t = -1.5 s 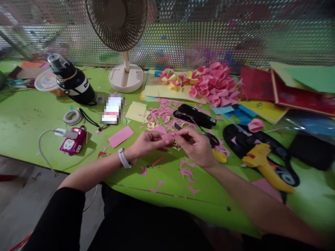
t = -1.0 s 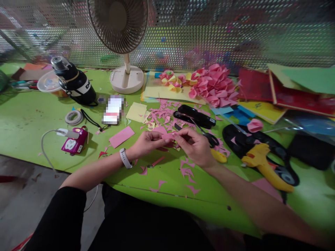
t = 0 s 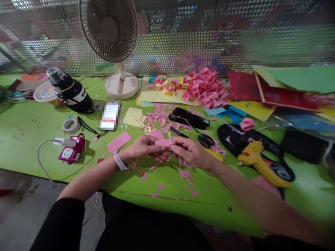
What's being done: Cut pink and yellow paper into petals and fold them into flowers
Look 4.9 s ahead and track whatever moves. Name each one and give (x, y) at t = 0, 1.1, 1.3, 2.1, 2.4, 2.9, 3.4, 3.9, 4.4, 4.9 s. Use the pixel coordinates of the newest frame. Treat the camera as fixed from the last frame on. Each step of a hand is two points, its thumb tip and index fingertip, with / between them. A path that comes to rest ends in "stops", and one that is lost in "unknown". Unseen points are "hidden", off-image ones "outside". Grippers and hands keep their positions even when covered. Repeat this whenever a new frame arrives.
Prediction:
small pink paper petal piece: (163, 143) (164, 136) (164, 141) (164, 142) (165, 139) (166, 141) (166, 142) (167, 144) (167, 147) (167, 146)
left hand: (168, 150)/(168, 150) (165, 137)/(160, 143) (167, 143)/(162, 147) (165, 141)/(162, 145) (166, 143)/(165, 145) (167, 145)/(168, 145) (167, 147)/(168, 148) (168, 146)/(168, 148) (170, 148)/(168, 153) (171, 148)/(168, 153)
right hand: (167, 148)/(174, 153) (173, 143)/(175, 149) (170, 146)/(176, 154) (170, 147)/(164, 147) (168, 144)/(167, 144) (167, 142)/(167, 142) (167, 141)/(169, 145) (166, 142)/(169, 145) (167, 145)/(175, 154) (168, 143)/(178, 153)

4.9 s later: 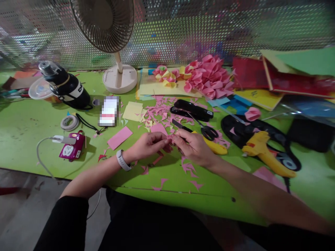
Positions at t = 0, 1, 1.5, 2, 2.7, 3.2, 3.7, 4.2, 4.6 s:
small pink paper petal piece: (170, 140) (154, 122) (151, 122) (155, 124) (157, 126) (154, 123) (156, 119) (159, 124) (159, 124)
black-handled scissors: (202, 127) (202, 126) (209, 128) (197, 131) (175, 136) stops
left hand: (174, 142)/(170, 147) (155, 119)/(154, 121) (152, 119)/(150, 121) (157, 124)/(159, 126) (159, 127)/(162, 130) (156, 123)/(158, 126) (156, 122)/(156, 126) (160, 126)/(161, 130) (161, 126)/(161, 131)
right hand: (170, 137)/(181, 147) (212, 133)/(222, 131) (215, 134)/(222, 131) unknown

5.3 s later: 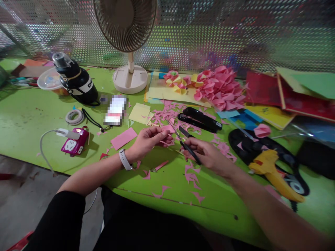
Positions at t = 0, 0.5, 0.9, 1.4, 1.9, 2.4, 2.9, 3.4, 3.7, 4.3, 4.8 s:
small pink paper petal piece: (168, 130) (167, 129) (167, 130) (169, 132) (169, 132) (167, 131) (171, 136) (172, 136) (171, 136) (171, 135) (169, 132)
black-handled scissors: (183, 143) (183, 142) (182, 142) (183, 143) (184, 144) (183, 144) (186, 145) (186, 146) (186, 146) (189, 141) (197, 128)
left hand: (170, 132)/(169, 137) (170, 131)/(168, 135) (168, 130)/(167, 133) (170, 132)/(168, 136) (169, 131)/(168, 135) (168, 130)/(167, 134) (172, 135)/(169, 137) (171, 135)/(169, 138) (171, 135)/(169, 139) (171, 134)/(168, 136) (164, 125)/(166, 131)
right hand: (178, 154)/(182, 153) (177, 153)/(182, 153) (178, 153)/(183, 154) (178, 154)/(183, 153) (178, 154)/(184, 153) (180, 153)/(184, 154) (184, 154)/(186, 155) (183, 155)/(186, 156) (183, 155)/(186, 156) (185, 149)/(189, 150) (200, 136)/(205, 135)

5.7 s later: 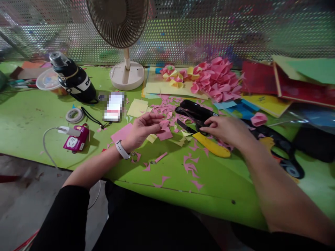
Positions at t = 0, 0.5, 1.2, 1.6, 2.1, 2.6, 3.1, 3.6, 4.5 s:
small pink paper petal piece: (164, 125) (177, 138) (180, 149) (180, 149) (180, 149) (180, 149) (180, 149) (180, 149) hidden
black-handled scissors: (197, 121) (199, 121) (199, 121) (199, 121) (199, 121) (196, 120) (194, 126) (183, 136) (180, 137)
small yellow paper petal piece: (152, 138) (157, 132) (165, 124) (174, 133) (166, 121) (166, 122) (163, 121) (164, 121) (165, 124)
left hand: (165, 127)/(164, 120) (175, 142)/(177, 138) (163, 132)/(160, 132) (177, 141)/(174, 127) (168, 124)/(162, 127) (168, 126)/(163, 128) (167, 126)/(160, 125) (167, 126)/(159, 125) (169, 129)/(161, 127)
right hand: (200, 127)/(204, 127) (175, 144)/(172, 139) (176, 143)/(176, 138) (178, 138)/(177, 140) (230, 120)/(229, 121) (203, 129)/(205, 126) (194, 134)/(200, 130) (178, 149)/(180, 142) (177, 149)/(179, 143)

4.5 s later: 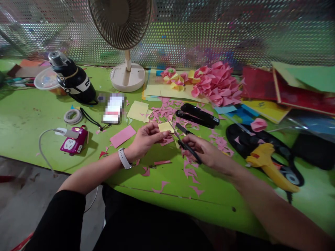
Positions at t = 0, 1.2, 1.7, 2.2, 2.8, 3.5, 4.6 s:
black-handled scissors: (181, 142) (181, 141) (182, 141) (183, 141) (184, 142) (198, 127) (199, 124)
left hand: (170, 133)/(162, 131) (168, 131)/(161, 130) (167, 129)/(163, 130) (167, 130)/(164, 129) (166, 130)/(164, 128) (161, 124)/(159, 125) (164, 128)/(158, 127)
right hand: (177, 154)/(179, 148) (178, 152)/(183, 150) (179, 152)/(184, 150) (179, 152)/(184, 151) (180, 150)/(185, 152) (197, 132)/(205, 133) (188, 152)/(190, 154)

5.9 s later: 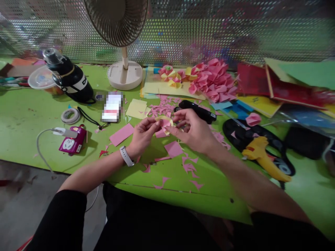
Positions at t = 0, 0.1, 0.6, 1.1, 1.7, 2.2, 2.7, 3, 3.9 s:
small pink paper petal piece: (165, 125) (165, 125) (167, 125) (170, 126) (171, 126) (169, 127) (169, 126) (169, 127) (160, 120)
left hand: (163, 124)/(161, 123) (162, 123)/(160, 123) (166, 125)/(165, 124) (171, 127)/(166, 130) (169, 126)/(168, 130) (170, 128)/(166, 131) (170, 127)/(166, 132) (168, 126)/(165, 130) (156, 121)/(152, 122)
right hand: (164, 128)/(170, 118) (162, 130)/(167, 127) (169, 124)/(171, 128) (170, 125)/(173, 131) (169, 125)/(173, 132) (169, 127)/(174, 133) (168, 126)/(172, 133) (168, 125)/(172, 132) (184, 112)/(183, 114)

